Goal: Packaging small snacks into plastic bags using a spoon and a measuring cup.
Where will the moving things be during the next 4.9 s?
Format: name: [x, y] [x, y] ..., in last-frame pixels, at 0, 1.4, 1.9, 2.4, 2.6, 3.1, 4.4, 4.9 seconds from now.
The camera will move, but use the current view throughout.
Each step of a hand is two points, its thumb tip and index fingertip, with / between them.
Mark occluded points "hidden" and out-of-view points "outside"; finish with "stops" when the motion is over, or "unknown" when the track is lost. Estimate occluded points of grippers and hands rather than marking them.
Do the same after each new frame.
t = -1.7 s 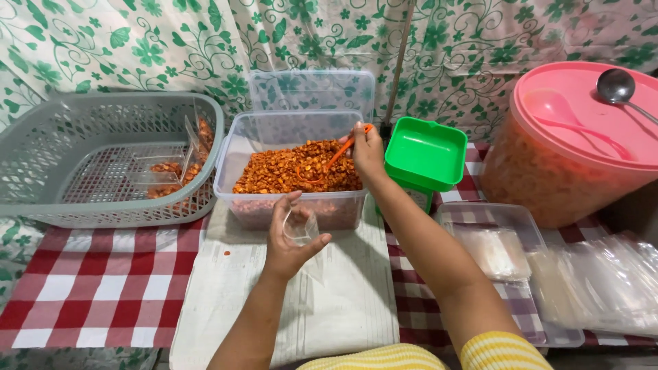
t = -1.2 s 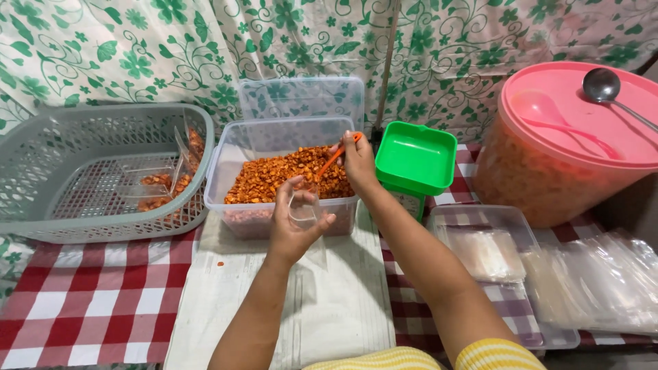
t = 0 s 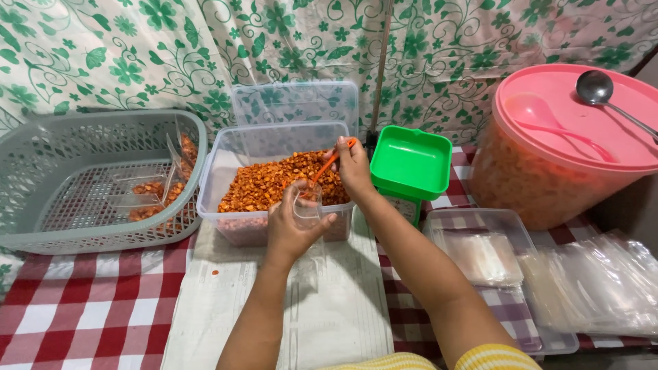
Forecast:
orange plastic spoon: [324, 168] [324, 168] [328, 163] [351, 139] [345, 143] [314, 149] [327, 144] [314, 194]
small clear plastic bag: [308, 221] [307, 221] [307, 219] [313, 210] [314, 207] [309, 201] [304, 209] [304, 207]
left hand: [335, 220]/[304, 184] [334, 221]/[306, 191] [335, 218]/[307, 192] [338, 206]/[304, 186] [338, 200]/[303, 187] [331, 194]/[299, 186] [329, 201]/[294, 186] [324, 202]/[294, 186]
right hand: [341, 137]/[335, 144] [340, 138]/[335, 145] [349, 130]/[346, 134] [378, 94]/[379, 96] [366, 95]/[365, 99] [301, 120]/[304, 122] [354, 122]/[350, 121] [310, 174]/[307, 169]

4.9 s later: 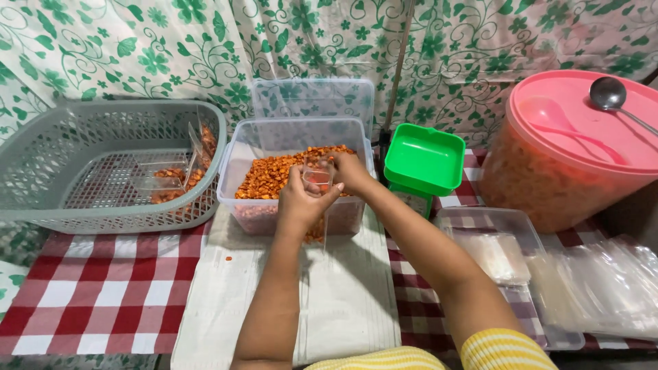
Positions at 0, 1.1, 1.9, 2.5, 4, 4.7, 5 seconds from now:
orange plastic spoon: [325, 185] [335, 166] [335, 165] [335, 166] stops
right hand: [322, 165]/[319, 160] [340, 142]/[339, 147] [341, 140]/[338, 146] [342, 139]/[339, 144] [358, 133]/[355, 137] stops

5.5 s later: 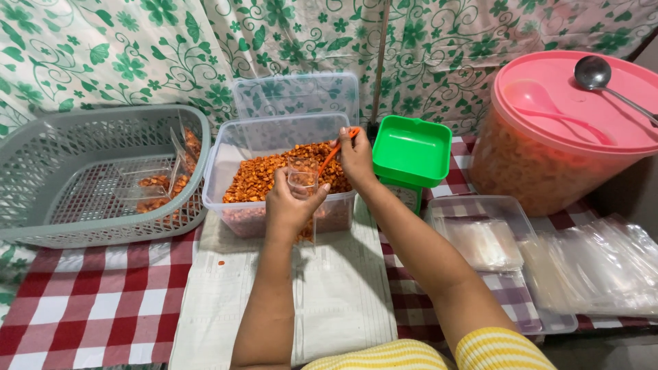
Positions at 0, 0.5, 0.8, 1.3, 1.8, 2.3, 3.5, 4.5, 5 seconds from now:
orange plastic spoon: [327, 160] [327, 160] [327, 160] [330, 152] [342, 126] [335, 128] [302, 187] [306, 180] [306, 181]
left hand: [325, 189]/[295, 174] [325, 187]/[295, 174] [326, 188]/[295, 174] [327, 188]/[296, 174] [327, 188]/[292, 172] [327, 187]/[293, 172] [310, 189]/[292, 174] [327, 189]/[295, 173] [324, 187]/[294, 171]
right hand: [342, 129]/[339, 134] [342, 128]/[340, 133] [342, 129]/[340, 133] [351, 118]/[348, 123] [371, 80]/[369, 86] [359, 78]/[358, 83] [297, 223]/[288, 229] [306, 177]/[304, 162] [307, 165]/[307, 163]

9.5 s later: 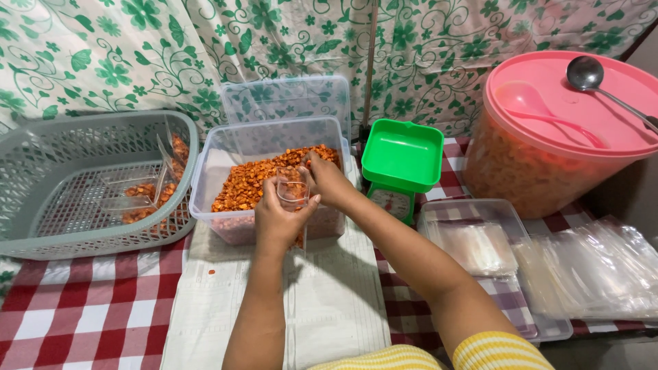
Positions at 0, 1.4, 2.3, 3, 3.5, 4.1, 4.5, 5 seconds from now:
orange plastic spoon: [295, 190] [297, 186] [326, 157] [329, 135] [318, 139] [310, 148] [288, 178] [290, 198]
small clear plastic bag: [294, 201] [294, 201] [296, 205] [297, 205] [298, 204] [297, 205] [297, 243] [291, 201]
left hand: [319, 198]/[285, 182] [319, 200]/[286, 183] [321, 200]/[287, 184] [318, 199]/[284, 180] [317, 198]/[284, 180] [319, 198]/[284, 181] [303, 193]/[285, 188] [303, 198]/[286, 186]
right hand: [298, 171]/[302, 167] [299, 171]/[303, 166] [343, 121]/[343, 122] [348, 81]/[350, 87] [331, 89]/[333, 94] [312, 103]/[315, 106] [269, 211]/[263, 199] [281, 238]/[271, 227]

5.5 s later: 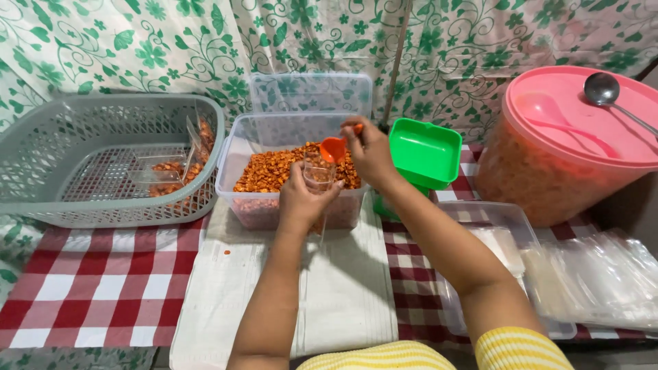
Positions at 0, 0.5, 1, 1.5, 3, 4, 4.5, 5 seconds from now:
orange plastic spoon: [340, 143] [325, 180] [324, 181] [323, 179] [351, 144] [338, 133] [312, 149] [322, 183]
right hand: [345, 128]/[342, 126] [327, 160]/[326, 156] [331, 165]/[325, 158] [329, 161]/[325, 157] [370, 111]/[370, 113] [344, 91]/[347, 91] [321, 182]/[308, 167] [331, 165]/[325, 155]

